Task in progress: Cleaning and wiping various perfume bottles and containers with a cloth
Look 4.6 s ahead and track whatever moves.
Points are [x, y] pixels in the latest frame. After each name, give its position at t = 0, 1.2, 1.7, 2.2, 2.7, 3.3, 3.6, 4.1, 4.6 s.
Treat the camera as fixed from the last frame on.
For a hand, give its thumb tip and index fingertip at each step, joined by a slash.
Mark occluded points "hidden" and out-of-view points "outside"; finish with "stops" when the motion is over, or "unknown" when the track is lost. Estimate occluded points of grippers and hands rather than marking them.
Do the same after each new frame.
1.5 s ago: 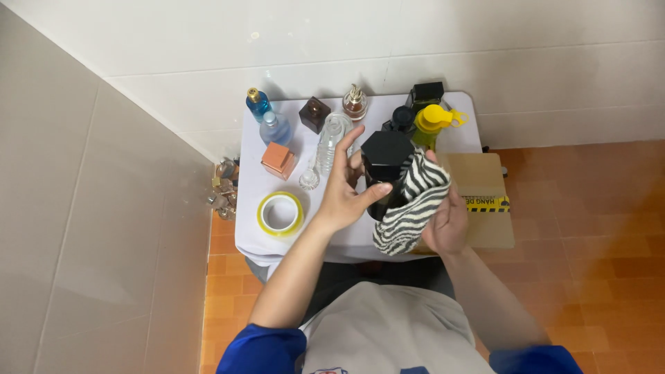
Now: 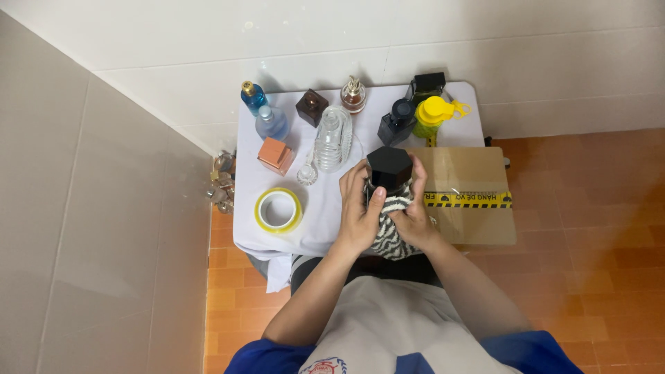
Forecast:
black bottle with hexagonal cap: [390, 177] [374, 175] [371, 175] [375, 173] [365, 169] [368, 172] [376, 170] [373, 176] [384, 174]
black and white striped cloth: [393, 226] [392, 218] [391, 218] [396, 216] [389, 211] [398, 213] [393, 214] [401, 212] [399, 210]
left hand: [381, 188]/[377, 167] [367, 184]/[372, 169] [360, 181]/[369, 163] [358, 180]/[365, 159] [367, 182]/[360, 160] [368, 185]/[363, 162] [378, 186]/[361, 159] [368, 191]/[366, 168] [362, 186]/[372, 163]
right hand: [389, 207]/[414, 155] [391, 200]/[428, 149] [383, 215]/[409, 156] [398, 198]/[416, 152] [375, 217]/[400, 157] [408, 207]/[412, 151] [384, 205]/[399, 153] [392, 208]/[410, 156] [388, 201]/[420, 157]

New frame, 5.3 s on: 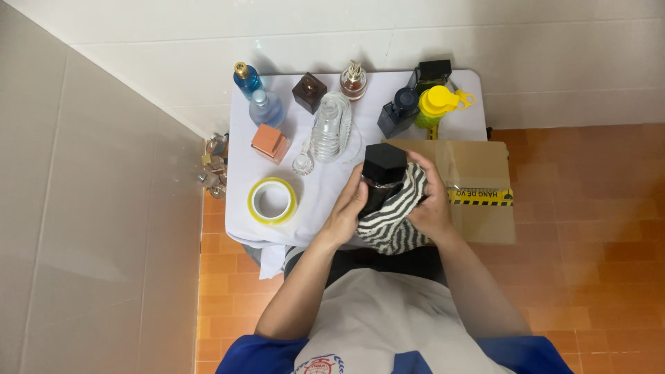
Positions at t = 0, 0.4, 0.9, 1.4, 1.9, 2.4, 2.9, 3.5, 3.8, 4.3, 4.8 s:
left hand: [364, 178]/[378, 152] [383, 194]/[381, 164] [379, 191]/[378, 182] [384, 193]/[379, 179] [386, 195]/[379, 179] [379, 188]/[378, 177] [380, 192]/[379, 181] [383, 194]/[382, 182] [388, 201]/[384, 184] [389, 201]/[382, 185] [368, 189]/[372, 181]

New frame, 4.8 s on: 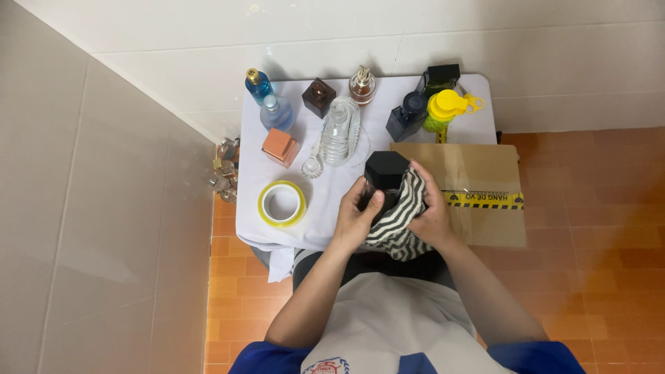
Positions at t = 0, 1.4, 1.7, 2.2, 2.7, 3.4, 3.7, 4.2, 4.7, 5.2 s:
black bottle with hexagonal cap: [384, 181] [373, 180] [377, 181] [374, 181] [373, 181] [371, 179] [375, 181] [377, 182] [369, 179] [386, 181]
black and white striped cloth: [400, 220] [399, 221] [395, 223] [394, 225] [396, 223] [394, 223] [393, 225] [389, 230] [393, 221] [390, 230]
left hand: [376, 194]/[380, 186] [357, 183]/[364, 165] [364, 185]/[369, 168] [362, 184]/[368, 167] [360, 184]/[365, 166] [358, 182]/[364, 164] [364, 184]/[370, 165] [366, 186]/[369, 165] [356, 182]/[359, 162] [373, 188]/[376, 165]
right hand: [388, 214]/[414, 159] [387, 221]/[409, 165] [380, 226]/[402, 165] [383, 221]/[400, 170] [385, 220]/[400, 168] [385, 214]/[398, 167] [381, 224]/[398, 169] [382, 231]/[401, 174] [386, 215]/[400, 171] [372, 228]/[395, 167]

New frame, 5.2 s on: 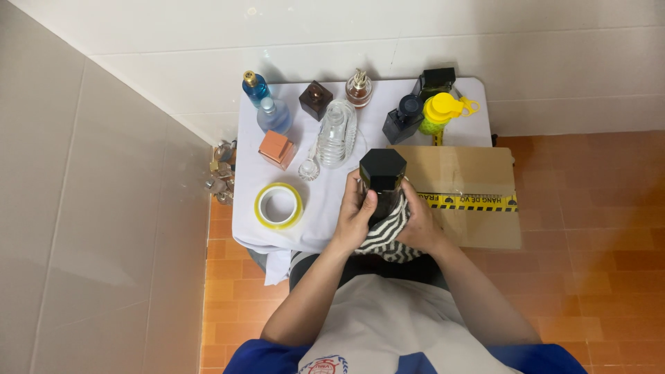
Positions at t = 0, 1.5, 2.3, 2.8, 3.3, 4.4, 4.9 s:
black bottle with hexagonal cap: [382, 182] [347, 155] hidden hidden [291, 91] [289, 98] [289, 98]
black and white striped cloth: [387, 231] [383, 214] [386, 205] [382, 202] [383, 200] [387, 195] [389, 200]
dark brown square perfume bottle: [315, 100] [315, 100] [315, 100] [315, 100] [315, 100] [325, 96] [337, 93]
left hand: [370, 188]/[373, 165] [369, 180]/[336, 127] unknown
right hand: [369, 229]/[391, 168] [385, 207]/[397, 167] [396, 197]/[383, 181] [387, 191]/[383, 192] [390, 188]/[382, 189] [400, 178]/[393, 194] [404, 186]/[393, 202]

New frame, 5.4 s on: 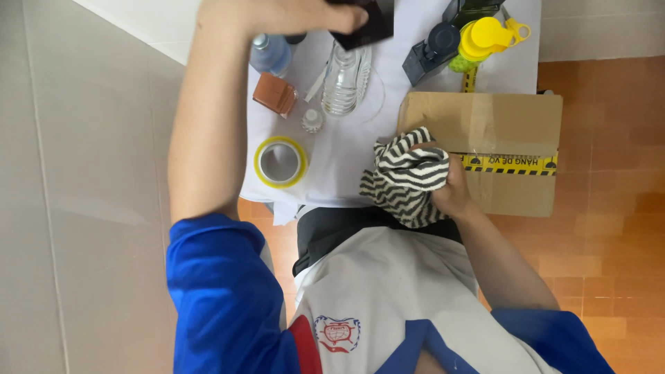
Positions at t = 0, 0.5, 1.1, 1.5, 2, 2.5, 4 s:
black and white striped cloth: [404, 178] [402, 192] [392, 208] [400, 202] [416, 197] stops
dark brown square perfume bottle: [364, 23] [369, 114] [391, 160] [395, 156] [414, 155] [404, 155] [402, 161]
left hand: [361, 17]/[319, 13] [380, 127]/[362, 74] [396, 192]/[374, 124] [400, 173]/[375, 121] [406, 162]/[404, 119] [386, 148]/[390, 129] [382, 156]/[392, 130]
right hand: [422, 167]/[412, 153] [416, 178]/[418, 151] [391, 185]/[425, 129] [406, 192]/[434, 123] [425, 180]/[451, 125] [405, 178]/[437, 120] [406, 191]/[440, 122]

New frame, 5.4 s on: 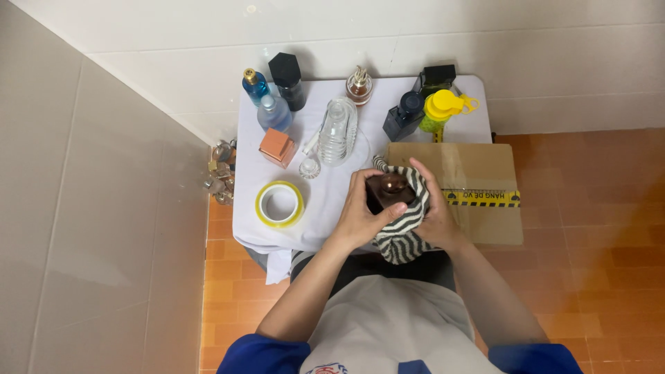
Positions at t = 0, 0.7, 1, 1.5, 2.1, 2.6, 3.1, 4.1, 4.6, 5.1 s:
dark brown square perfume bottle: [389, 192] [383, 190] [381, 188] [383, 186] [380, 184] [382, 184] [381, 182] [386, 183] stops
left hand: [405, 206]/[382, 174] [384, 188]/[377, 173] [382, 185]/[375, 169] [386, 186]/[376, 167] [383, 184]/[373, 166] [385, 185]/[374, 165] [366, 177]/[367, 157] [386, 184]/[378, 167] [386, 182]/[369, 152] [388, 185]/[365, 150]
right hand: [393, 222]/[413, 160] [402, 216]/[420, 158] [376, 220]/[402, 155] [378, 213]/[394, 164] [392, 199]/[395, 165] [387, 207]/[394, 168] [385, 206]/[392, 171] [389, 198]/[388, 188] [380, 205]/[383, 183] [398, 195]/[392, 177]

